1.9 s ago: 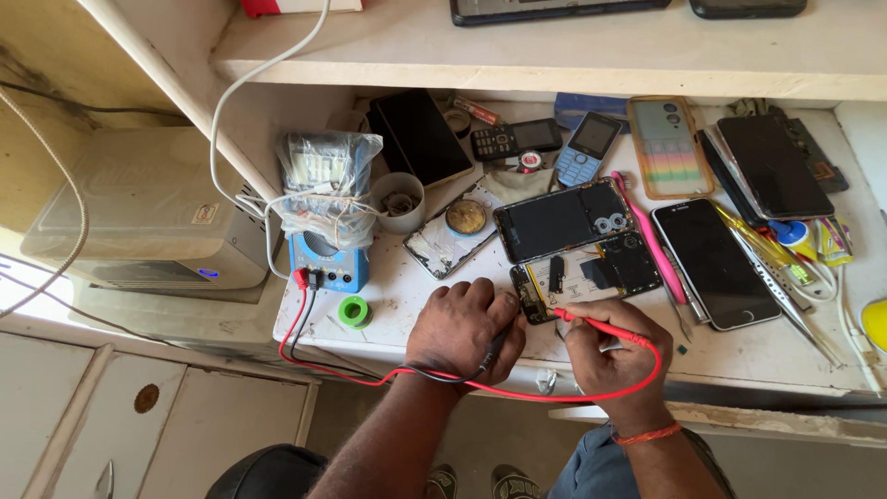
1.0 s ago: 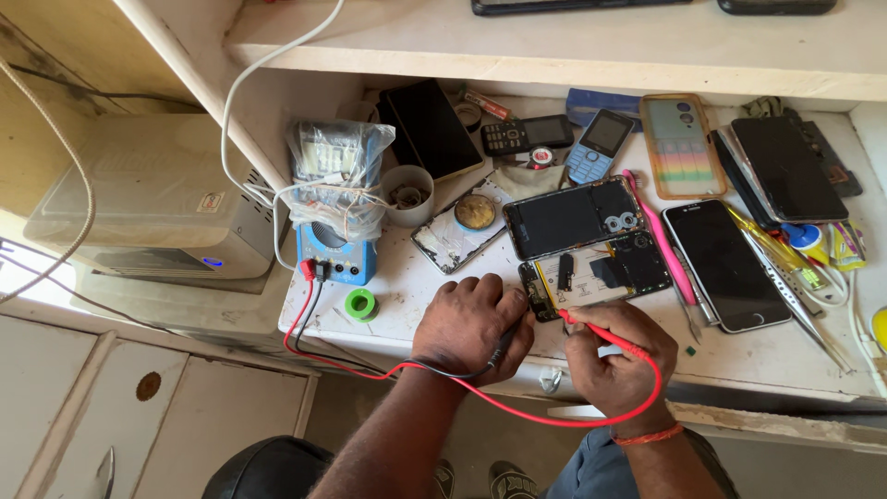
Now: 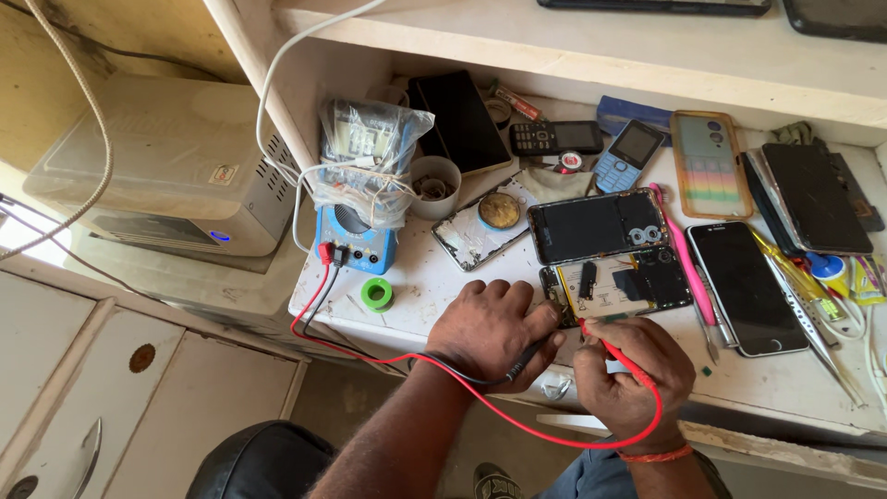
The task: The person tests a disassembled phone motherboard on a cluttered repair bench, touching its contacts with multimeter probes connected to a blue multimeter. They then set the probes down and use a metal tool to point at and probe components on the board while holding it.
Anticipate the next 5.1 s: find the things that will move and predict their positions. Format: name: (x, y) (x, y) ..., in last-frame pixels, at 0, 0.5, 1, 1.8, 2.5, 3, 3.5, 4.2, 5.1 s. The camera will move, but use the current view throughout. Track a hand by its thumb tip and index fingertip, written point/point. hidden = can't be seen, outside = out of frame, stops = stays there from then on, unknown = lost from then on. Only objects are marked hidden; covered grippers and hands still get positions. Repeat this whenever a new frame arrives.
red multimeter probe: (613, 351) (615, 350) (615, 347) (621, 348) (629, 342) stops
left hand: (555, 344)/(541, 321) (556, 346)/(546, 321) (554, 345)/(549, 317) (557, 341)/(555, 299) (557, 343)/(563, 312) stops
right hand: (602, 339)/(595, 322) (604, 336)/(597, 320) (606, 335)/(597, 319) (608, 337)/(600, 321) (616, 332)/(610, 320) stops

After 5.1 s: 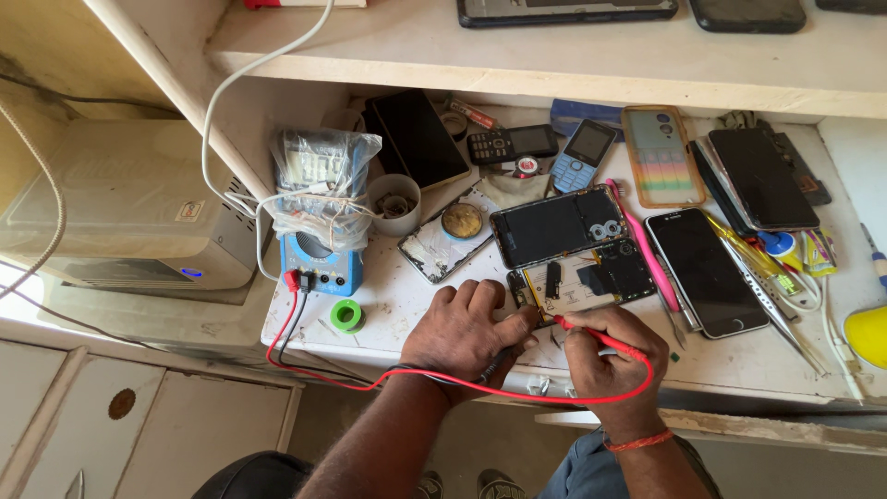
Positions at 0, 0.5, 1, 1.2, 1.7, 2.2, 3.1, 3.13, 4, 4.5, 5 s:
red multimeter probe: (593, 334) (595, 334) (596, 335) (599, 336) (601, 336) (600, 337) (602, 337) (602, 338) (602, 333) (609, 332) (610, 322)
black multimeter probe: (493, 365) (493, 364) (497, 366) (497, 365) (497, 366) (498, 367) hidden hidden hidden (495, 347) (491, 350)
left hand: (527, 349)/(531, 317) (526, 350)/(532, 318) (528, 353)/(530, 324) (530, 353)/(528, 327) (532, 353)/(534, 320) (532, 352)/(533, 322) (529, 354)/(534, 321) (529, 354)/(534, 320) (523, 353)/(533, 319) (518, 338)/(507, 308) (513, 335)/(499, 312)
right hand: (584, 328)/(571, 316) (584, 327)/(573, 315) (585, 329)/(575, 320) (584, 328)/(576, 318) (586, 330)/(575, 321) (586, 328)/(575, 321) (585, 328)/(573, 320) (585, 327)/(573, 320) (589, 323)/(576, 318) (595, 326)/(583, 321) (586, 307)/(580, 289)

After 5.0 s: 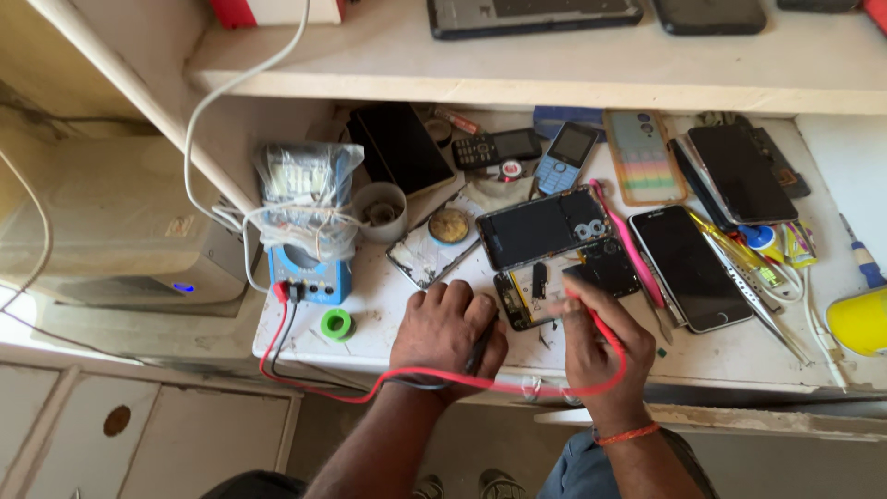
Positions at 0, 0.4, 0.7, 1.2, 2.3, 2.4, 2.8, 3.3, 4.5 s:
red multimeter probe: (593, 316) (565, 318) (564, 320) (521, 335) (581, 308) (577, 309) (571, 311) (568, 314) (506, 305)
black multimeter probe: (480, 349) (481, 361) (482, 363) (482, 365) (487, 364) (487, 364) (485, 366) (484, 365) (483, 373)
left hand: (500, 334)/(486, 312) (489, 334)/(493, 299) (491, 336)/(492, 302) (494, 342)/(493, 304) (489, 341)/(489, 317) (490, 341)/(489, 318) (488, 341)/(492, 306) (491, 340)/(500, 294) (491, 349)/(499, 306)
right hand: (569, 303)/(564, 285) (554, 315)/(541, 299) (550, 316)/(537, 303) (512, 350)/(518, 332) (538, 319)/(556, 309) (534, 318)/(555, 308) (530, 317)/(558, 306) (527, 321)/(556, 309) (525, 311)/(533, 286)

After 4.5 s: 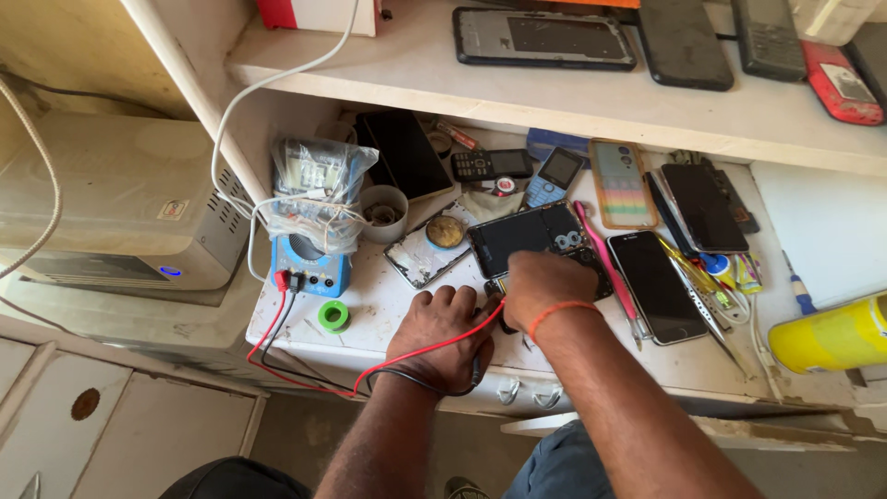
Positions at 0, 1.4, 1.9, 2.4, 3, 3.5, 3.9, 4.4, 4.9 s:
red multimeter probe: (499, 306) (568, 309) (557, 307) (557, 306) (556, 305) (567, 300) (544, 296) (471, 299) (477, 297)
black multimeter probe: (475, 366) (478, 369) (472, 371) (472, 369) (468, 369) (471, 365) (470, 364) (454, 361) hidden
left hand: (484, 345)/(493, 307) (486, 340)/(495, 297) (480, 341)/(491, 299) (477, 336)/(486, 291) (474, 336)/(483, 295) (476, 333)/(484, 292) (509, 361)/(485, 286) (481, 332)/(475, 283) (485, 345)/(488, 309)
right hand: (516, 313)/(524, 291) (529, 320)/(550, 306) (516, 325)/(541, 305) (522, 320)/(539, 300) (517, 322)/(538, 298) (543, 307)/(552, 273) (537, 323)/(552, 255) (515, 335)/(533, 279) (519, 326)/(528, 316)

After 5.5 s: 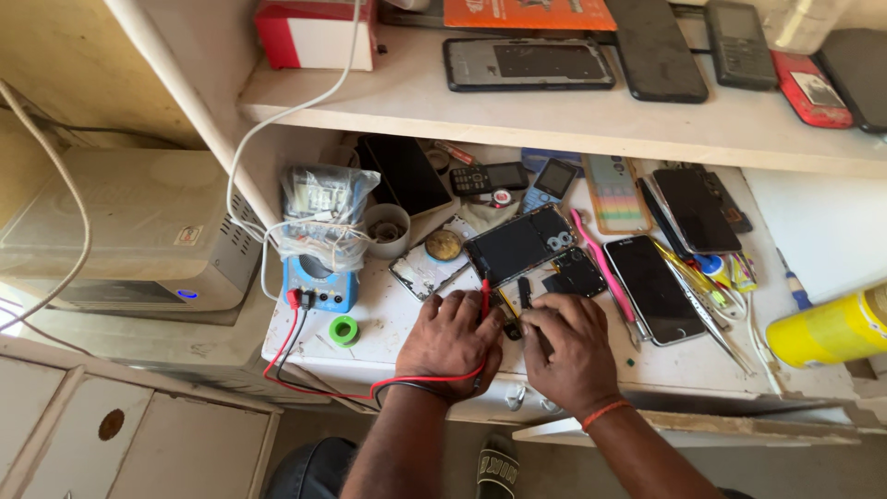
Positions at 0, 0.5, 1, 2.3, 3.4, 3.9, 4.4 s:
right hand: (529, 331)/(527, 318) (527, 345)/(524, 324) (523, 348)/(519, 322) (536, 348)/(522, 329) (537, 326)/(531, 333) (527, 322)/(531, 328) (542, 364)/(527, 325)

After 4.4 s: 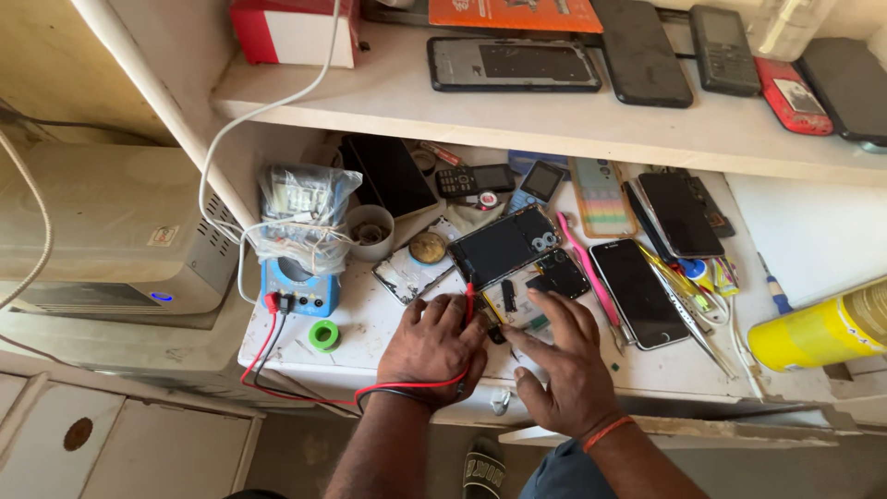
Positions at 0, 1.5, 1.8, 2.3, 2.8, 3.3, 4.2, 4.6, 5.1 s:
right hand: (525, 371)/(511, 331) (517, 353)/(499, 329) (506, 308)/(510, 298) (501, 313)/(510, 297) (499, 314)/(509, 296) (499, 313)/(509, 295) (508, 317)/(510, 292) stops

